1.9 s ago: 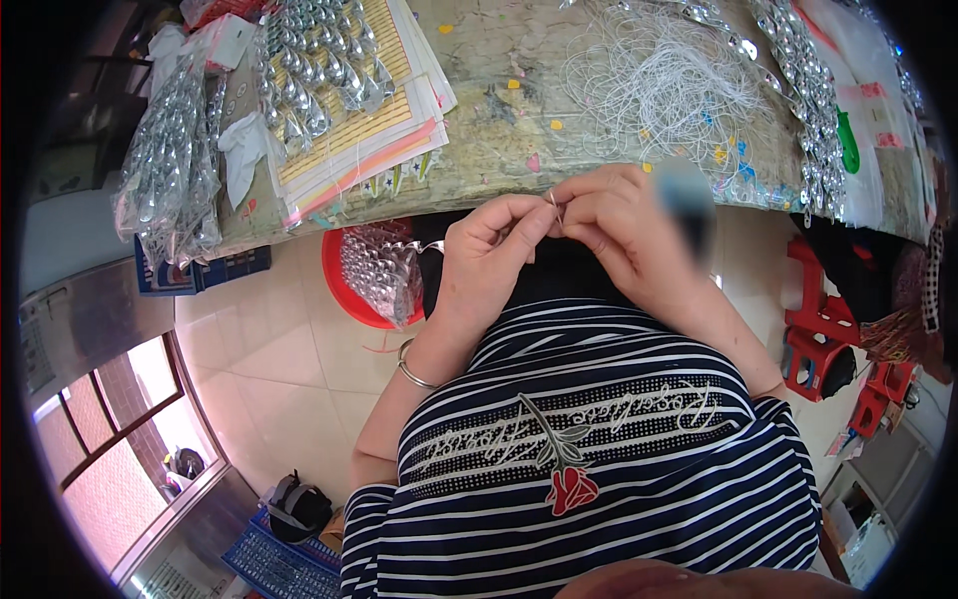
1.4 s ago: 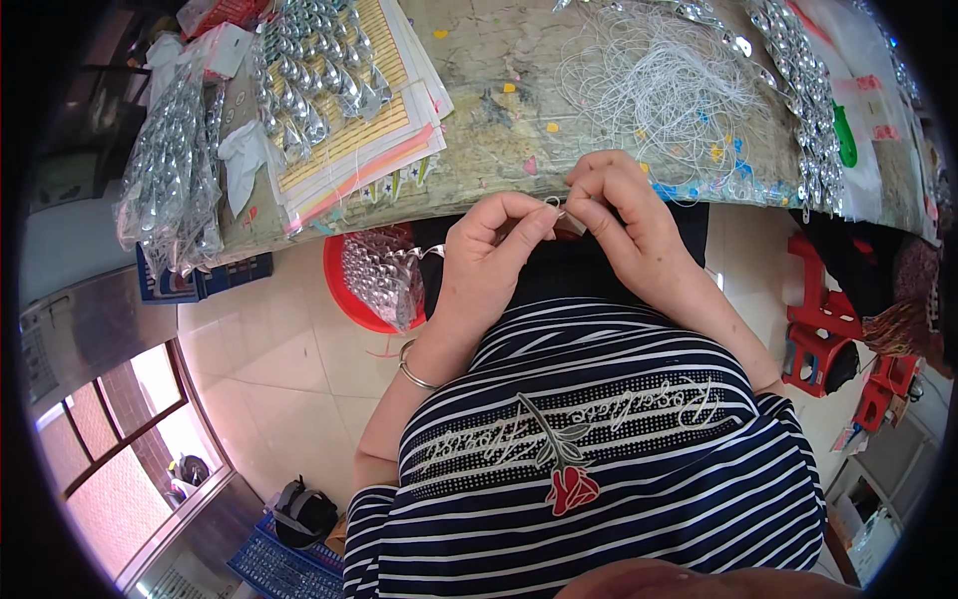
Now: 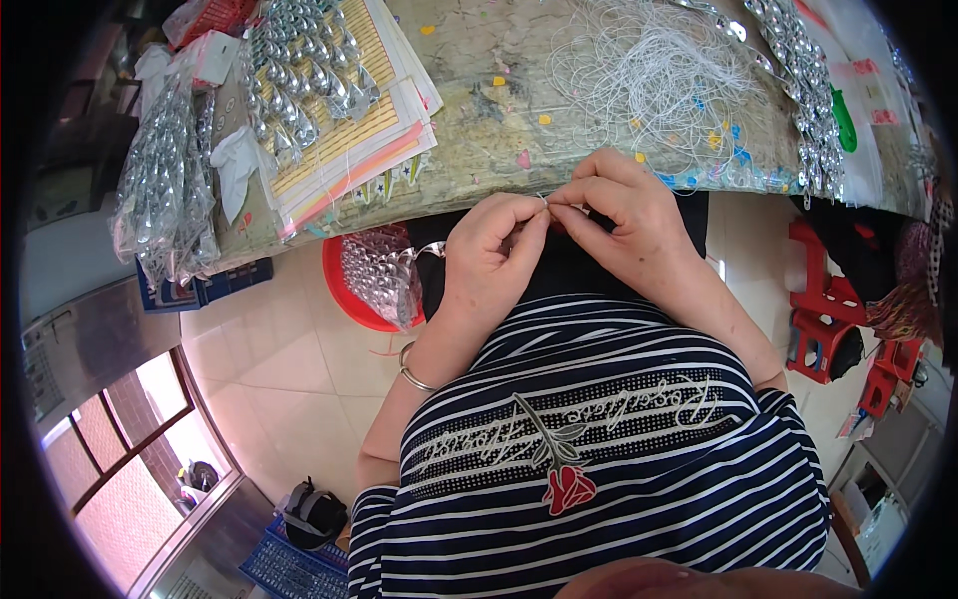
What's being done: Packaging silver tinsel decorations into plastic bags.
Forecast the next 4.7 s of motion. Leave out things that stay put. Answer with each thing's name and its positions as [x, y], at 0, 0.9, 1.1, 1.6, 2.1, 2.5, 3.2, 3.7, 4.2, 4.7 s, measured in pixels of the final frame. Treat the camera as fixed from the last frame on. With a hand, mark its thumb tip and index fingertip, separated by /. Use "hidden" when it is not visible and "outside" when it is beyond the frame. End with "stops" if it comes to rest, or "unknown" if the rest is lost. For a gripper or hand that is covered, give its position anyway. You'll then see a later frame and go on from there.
twisted silver strip: [434, 247] [427, 247] [428, 247] [427, 247] [427, 248] [427, 248] [428, 250] [428, 257] [435, 262] [491, 178]
thin white string: [545, 199] [542, 199] [541, 200] [550, 201] [552, 206] [557, 207] [573, 224] [599, 194] [593, 197] [461, 147]
left hand: [544, 218]/[543, 213] [539, 209]/[543, 209] [542, 214]/[543, 213] [543, 220]/[546, 211] [544, 224]/[549, 216] [552, 222]/[554, 211] [552, 238]/[558, 230] [550, 242]/[556, 234] [546, 251]/[546, 229] [459, 123]/[473, 118]
right hand: [566, 212]/[563, 197] [562, 205]/[552, 200] [559, 209]/[552, 201] [564, 196]/[555, 196] [558, 196]/[554, 199] [564, 189]/[557, 198] [602, 163]/[596, 181] [659, 119]/[650, 133] [682, 101]/[668, 116] [522, 218]/[508, 162]

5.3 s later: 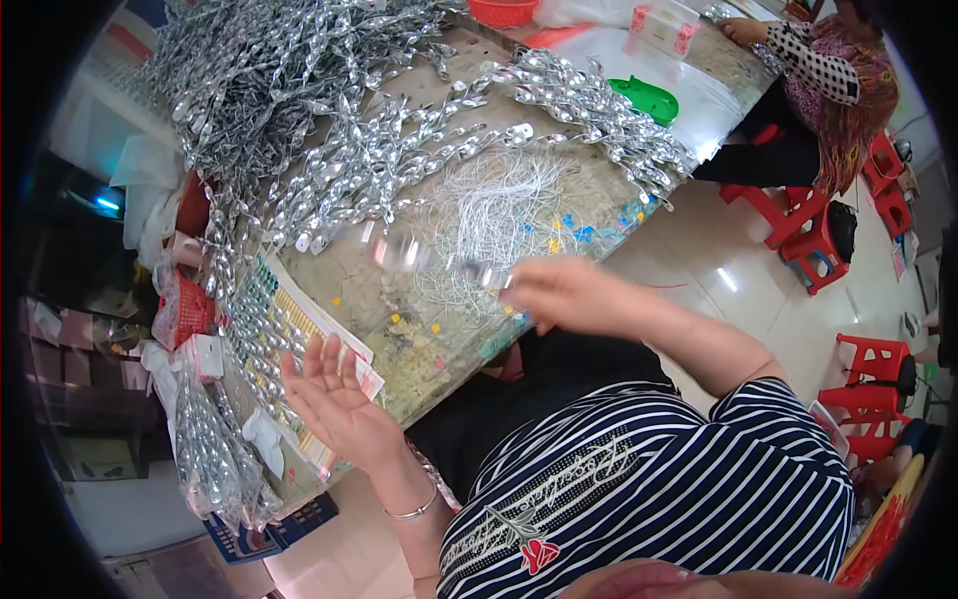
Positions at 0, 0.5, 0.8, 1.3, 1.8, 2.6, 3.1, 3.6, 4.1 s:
twisted silver strip: [442, 264] [593, 76] [607, 70] [601, 98] hidden hidden hidden hidden hidden
bunch of twisted silver strips: [596, 109] [596, 109] [596, 109] [596, 109] [596, 109] [588, 110] [588, 121] [575, 126] [565, 119]
left hand: [294, 385]/[292, 353] [441, 417]/[443, 406] [442, 423]/[445, 412] [461, 418]/[464, 408] stops
right hand: [508, 296]/[513, 301] [596, 91]/[618, 83] [617, 92]/[624, 72] [611, 113]/[608, 93] [615, 107]/[610, 79] [613, 133]/[618, 117] [605, 180]/[605, 132] [603, 182]/[598, 144] [614, 152]/[604, 117]

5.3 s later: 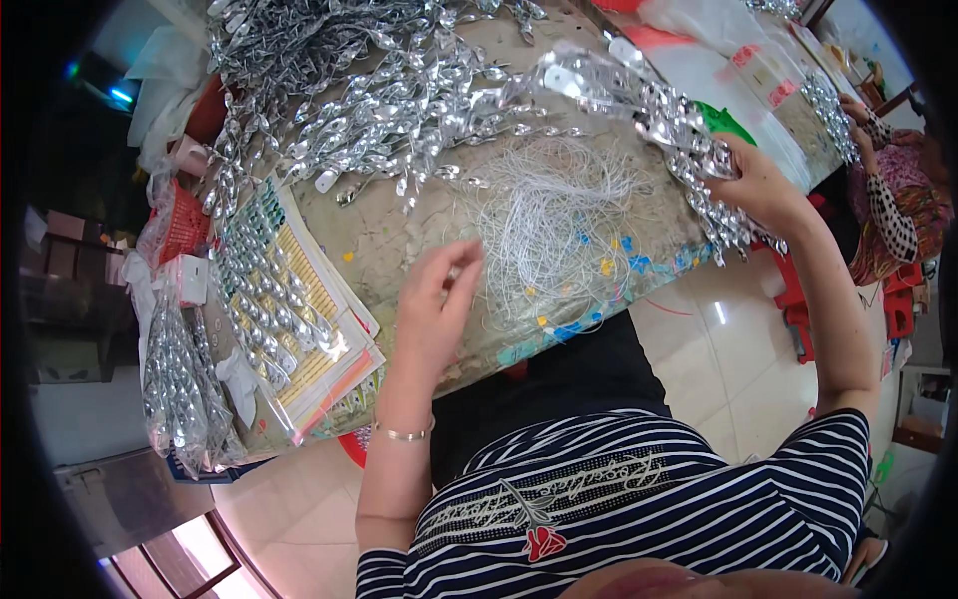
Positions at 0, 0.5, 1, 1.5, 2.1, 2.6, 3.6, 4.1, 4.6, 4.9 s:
bunch of twisted silver strips: [666, 127] [692, 132] [687, 138] [682, 128] [677, 126] [692, 111] [717, 91] [567, 111] [481, 233] [540, 277]
loose heap of twisted silver strips: [389, 123] [389, 123] [408, 123] [409, 126] [403, 125] [388, 128] [415, 102] stops
left hand: [476, 273]/[473, 247] [495, 195]/[482, 157] [501, 163]/[494, 135] [522, 127]/[523, 100] [519, 117]/[513, 112] [474, 85]/[461, 85] [492, 89]/[483, 74] [623, 200]/[614, 156] [556, 306]/[536, 246] [590, 385]/[590, 344]
right hand: [712, 184]/[702, 145] [742, 206]/[729, 185] [728, 231]/[719, 218] [715, 224]/[707, 207] [703, 215]/[694, 192] [721, 193]/[713, 171] [736, 154]/[724, 142] [610, 254]/[600, 200] [537, 374]/[524, 315] [615, 372]/[608, 314]

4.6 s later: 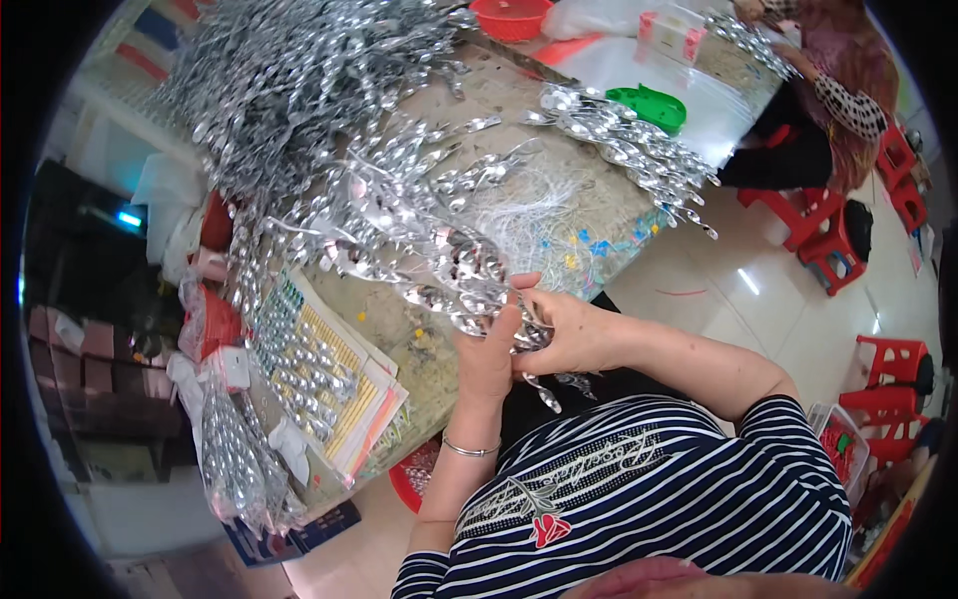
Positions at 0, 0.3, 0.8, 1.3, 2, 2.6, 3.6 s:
bunch of twisted silver strips: [442, 262] [500, 281] [500, 412] [537, 392] [361, 424] [425, 403] [445, 394]
left hand: [511, 300]/[496, 263] [572, 364]/[565, 330] [654, 427]/[650, 404] [582, 410]/[478, 326] [349, 405]/[331, 383] [407, 385]/[399, 365] [416, 371]/[410, 351]
right hand: [518, 363]/[501, 321] [591, 346]/[571, 299] [593, 370]/[581, 349] [564, 367]/[549, 362] [384, 456]/[347, 370] [447, 397]/[441, 387] [457, 369]/[458, 368]

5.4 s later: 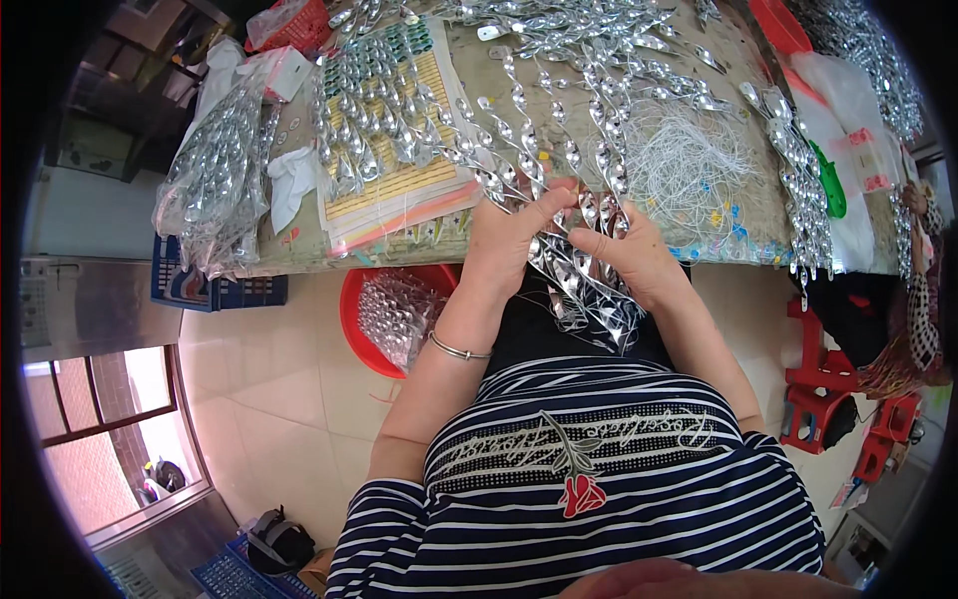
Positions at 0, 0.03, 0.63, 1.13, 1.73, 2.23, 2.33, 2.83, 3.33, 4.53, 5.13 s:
bunch of twisted silver strips: [566, 225] [565, 225] [565, 223] [570, 218] [593, 235] [590, 227] [578, 221] [530, 199] [544, 202] [548, 198] [543, 208]
twisted silver strip: hidden hidden hidden hidden hidden hidden hidden hidden hidden [784, 150] [854, 95]
left hand: [562, 193]/[545, 168] [562, 193]/[546, 168] [561, 190]/[552, 166] [564, 192]/[554, 167] [572, 199]/[563, 169] [563, 186]/[559, 167] [562, 190]/[555, 169] [550, 192]/[537, 160] [566, 192]/[553, 162] [583, 198]/[568, 166] [563, 192]/[548, 164]
right hand: [575, 232]/[575, 207] [575, 232]/[575, 207] [573, 231]/[574, 202] [563, 226]/[564, 196] [602, 208]/[601, 192] [596, 226]/[599, 202] [578, 238]/[583, 210] [544, 241]/[547, 193] [560, 233]/[559, 245] [783, 176]/[787, 178] [855, 127]/[855, 132]

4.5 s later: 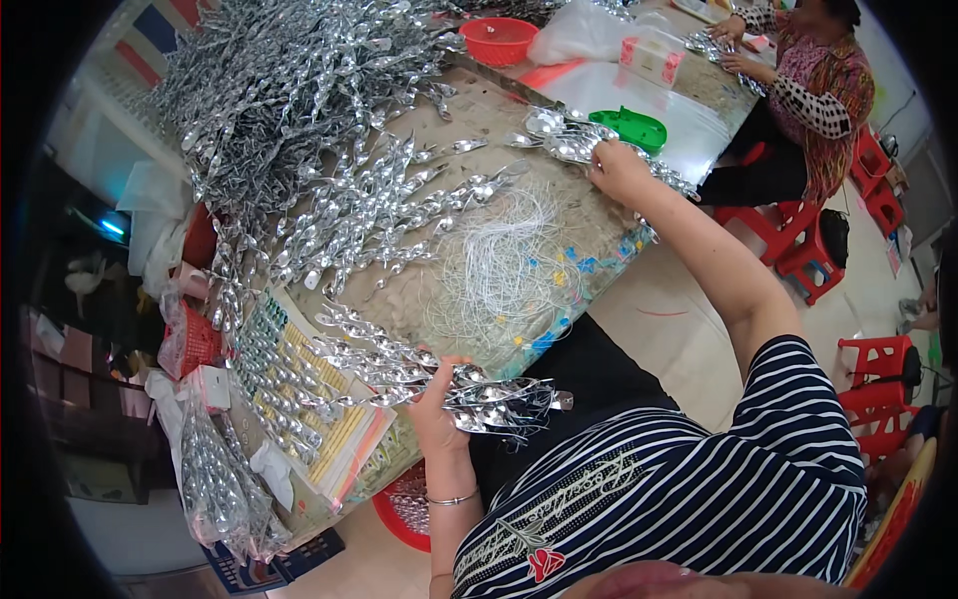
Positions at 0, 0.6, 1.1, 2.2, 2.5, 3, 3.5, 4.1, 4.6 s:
bunch of twisted silver strips: [427, 382] [432, 388] [424, 385] [408, 393] [400, 393] [405, 380] [406, 395] [407, 389] [401, 405]
twisted silver strip: [576, 147] [574, 40] [543, 172] [456, 418] [417, 380] [411, 357] [411, 368] [417, 360] [416, 369]
left hand: [446, 365]/[424, 345] [433, 369]/[414, 352] [426, 374]/[433, 363] [432, 385]/[425, 370] [426, 383]/[415, 367] [427, 377]/[420, 358] [423, 391]/[417, 369] [407, 407]/[414, 365] [377, 424]/[369, 346]
right hand: [593, 167]/[598, 164] [598, 66]/[603, 68] [497, 194]/[484, 184] [469, 415]/[426, 390] [445, 417]/[398, 354] [447, 431]/[423, 349] [427, 447]/[428, 416] [436, 426]/[431, 408] [437, 446]/[438, 431]

